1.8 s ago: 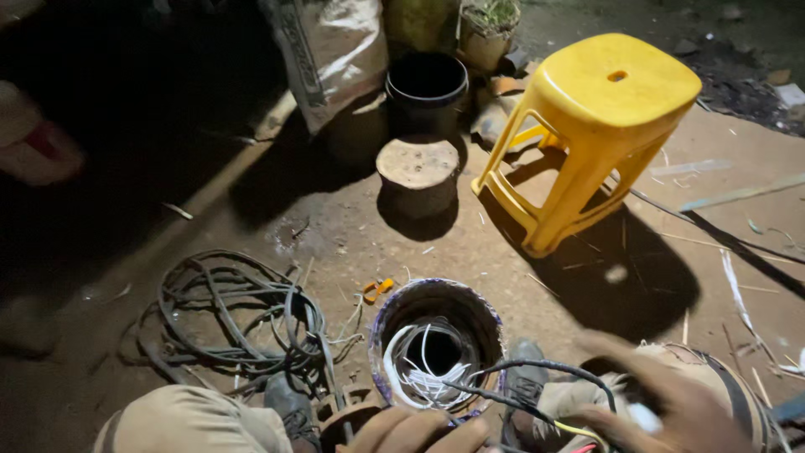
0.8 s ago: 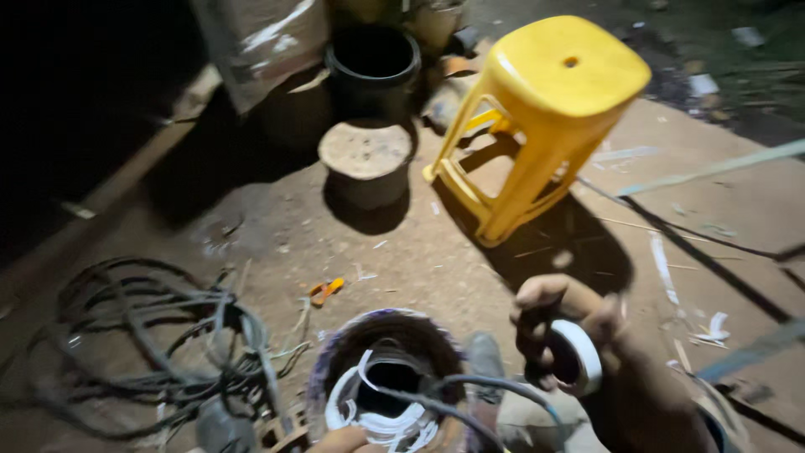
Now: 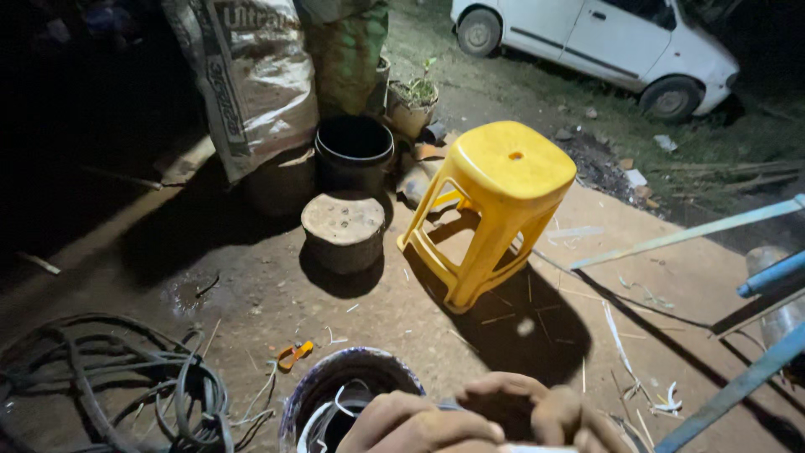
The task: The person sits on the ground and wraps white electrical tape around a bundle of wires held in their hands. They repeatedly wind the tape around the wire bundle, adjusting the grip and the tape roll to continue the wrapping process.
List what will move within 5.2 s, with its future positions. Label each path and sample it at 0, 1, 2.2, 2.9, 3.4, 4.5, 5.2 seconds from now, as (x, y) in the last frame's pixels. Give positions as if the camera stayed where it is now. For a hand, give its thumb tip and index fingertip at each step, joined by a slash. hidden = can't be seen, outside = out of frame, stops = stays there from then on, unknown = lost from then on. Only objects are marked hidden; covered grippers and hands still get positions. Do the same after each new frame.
roll of white electrical tape: (538, 448) (508, 437) hidden outside (523, 423) outside outside
bundle of sleeved red, yellow and blue wires: hidden (477, 407) hidden hidden (489, 420) outside (488, 430)
left hand: outside/(496, 436) (456, 451)/(455, 432) outside outside outside/(480, 440) outside outside
right hand: (575, 426)/(553, 444) outside/(520, 447) outside outside/(561, 444) unknown

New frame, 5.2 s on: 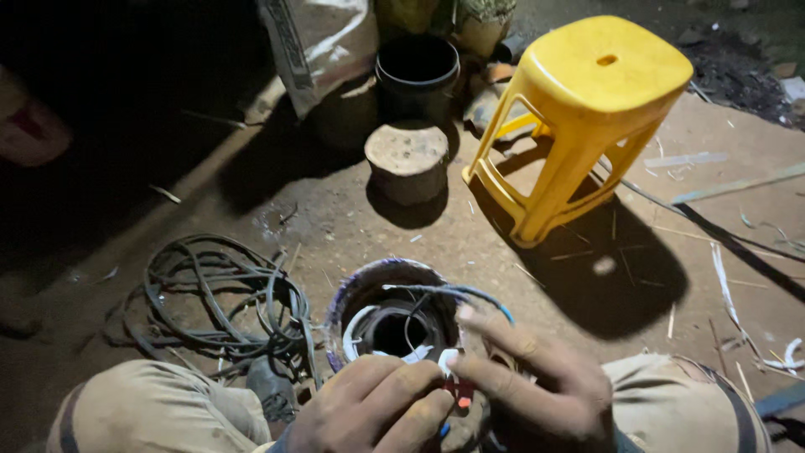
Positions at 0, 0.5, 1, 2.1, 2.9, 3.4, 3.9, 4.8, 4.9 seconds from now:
roll of white electrical tape: (449, 366) (450, 368) (460, 362) (466, 398) (450, 403) (451, 361) (435, 400) (433, 382) (432, 379)
bundle of sleeved red, yellow and blue wires: (472, 330) (465, 328) (461, 321) (497, 358) (480, 329) (496, 316) (466, 323) (468, 315) (470, 322)
left hand: (450, 422)/(455, 392) (405, 414)/(411, 408) (410, 401)/(401, 372) (405, 398)/(397, 379) (430, 428)/(452, 383) (429, 381)/(426, 304) (419, 405)/(445, 376) (413, 407)/(440, 372) (404, 400)/(424, 356)
right hand: (492, 389)/(472, 355) (464, 402)/(466, 377) (471, 401)/(460, 383) (528, 431)/(518, 404) (518, 399)/(496, 364) (527, 408)/(505, 376) (494, 396)/(479, 361) (503, 403)/(485, 361) (501, 404)/(478, 366)

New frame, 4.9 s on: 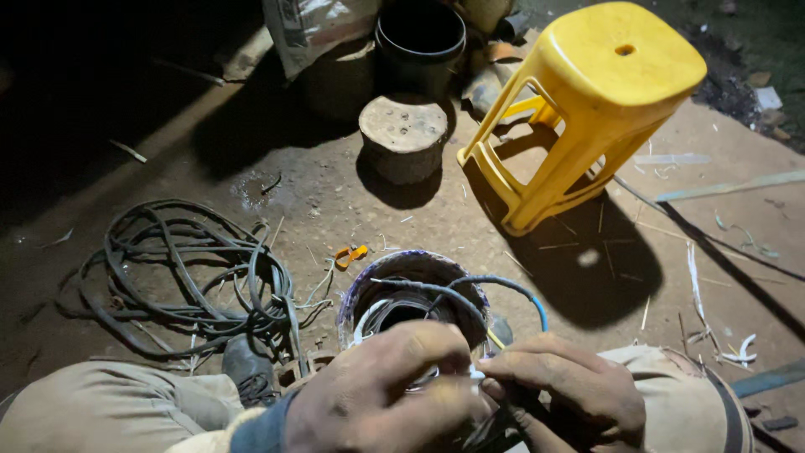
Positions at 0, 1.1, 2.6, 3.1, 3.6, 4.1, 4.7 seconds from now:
roll of white electrical tape: (479, 405) (460, 416) (477, 347) (469, 337) (477, 337) (443, 305) (442, 400)
bundle of sleeved red, yellow and blue wires: (503, 330) (503, 328) (550, 320) (511, 314) (526, 301) (508, 312) (501, 314)
left hand: (442, 426)/(473, 380) (452, 447)/(473, 368) (472, 418)/(480, 319) (453, 377)/(465, 326) (465, 406)/(475, 299) (425, 345)/(434, 282) (428, 403)/(457, 357)
right hand: (521, 413)/(500, 372) (526, 419)/(510, 379) (537, 391)/(526, 330) (511, 383)/(497, 340) (524, 404)/(482, 349) (537, 406)/(502, 343) (523, 405)/(487, 344)

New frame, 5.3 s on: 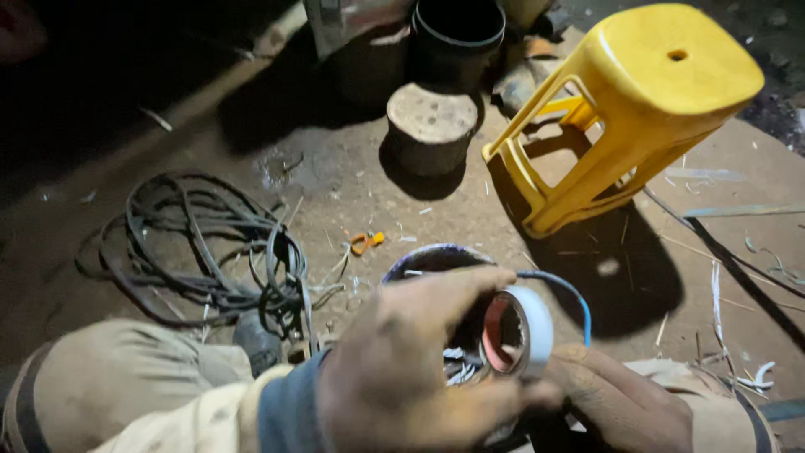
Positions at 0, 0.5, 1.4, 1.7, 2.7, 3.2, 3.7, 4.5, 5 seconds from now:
roll of white electrical tape: (517, 332) (510, 314) (514, 332) (521, 317) (482, 399) (517, 324) (491, 344) (475, 368) (509, 318)
bundle of sleeved red, yellow and blue wires: (562, 308) (552, 318) (557, 306) (567, 300) (540, 305) (564, 298) (545, 306) (551, 300) (561, 303)
left hand: (529, 399)/(529, 281) (483, 332)/(490, 266) (465, 327)/(482, 271) (511, 400)/(523, 314) (484, 396)/(513, 333) (488, 350)/(513, 263) (479, 391)/(490, 344) (489, 389)/(510, 312) (475, 320)/(481, 265)
right hand: (544, 406)/(517, 337) (562, 424)/(535, 358) (558, 401)/(527, 345) (565, 378)/(523, 345) (537, 378)/(522, 329) (564, 382)/(527, 338) (539, 359)/(537, 344) (523, 366)/(512, 320) (554, 391)/(529, 345)

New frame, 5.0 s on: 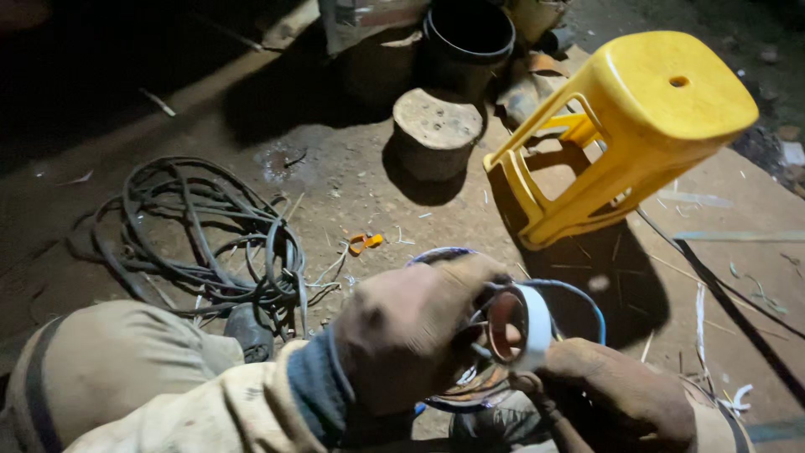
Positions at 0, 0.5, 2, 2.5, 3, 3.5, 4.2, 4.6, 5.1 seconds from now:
roll of white electrical tape: (518, 326) (488, 401) (513, 315) (488, 320) (501, 311) (473, 306) (491, 315) (461, 320) (497, 305)
bundle of sleeved red, yellow and blue wires: (562, 315) (560, 312) (561, 322) (561, 310) (558, 312) (553, 300) (561, 308) (555, 298) (560, 301)
left hand: (485, 328)/(493, 274) (516, 403)/(547, 326) (492, 335)/(500, 279) (508, 370)/(519, 289) (489, 336)/(489, 277) (490, 357)/(504, 274) (504, 365)/(498, 265) (475, 364)/(487, 282) (465, 342)/(464, 281)
right hand: (553, 400)/(531, 354) (543, 379)/(527, 345) (507, 367)/(485, 346) (555, 381)/(548, 338) (525, 374)/(513, 339) (526, 347)/(522, 319) (531, 364)/(527, 339) (527, 361)/(511, 303) (533, 350)/(527, 333)

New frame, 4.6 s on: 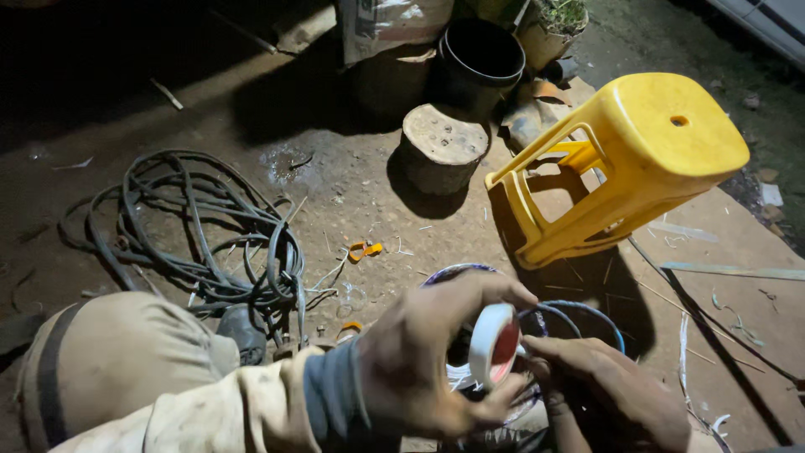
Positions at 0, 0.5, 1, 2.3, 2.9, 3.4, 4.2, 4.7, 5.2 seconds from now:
roll of white electrical tape: (496, 345) (526, 331) (500, 349) (514, 322) (502, 363) (488, 340) (467, 335) (492, 379) (487, 332)
bundle of sleeved red, yellow and blue wires: (575, 327) (577, 330) (573, 333) (574, 328) (555, 319) (562, 325) (550, 315) (547, 308) hidden
left hand: (508, 389)/(523, 309) (491, 365)/(495, 305) (511, 419)/(535, 300) (507, 376)/(517, 284) (504, 400)/(508, 336) (493, 357)/(493, 289) (498, 386)/(495, 311) (494, 420)/(493, 349) (493, 404)/(488, 301)
right hand: (543, 387)/(532, 329) (548, 376)/(543, 359) (530, 415)/(514, 357) (532, 386)/(524, 343) (544, 344)/(539, 321) (525, 386)/(516, 355) (532, 383)/(522, 337) (530, 355)/(522, 335) unknown

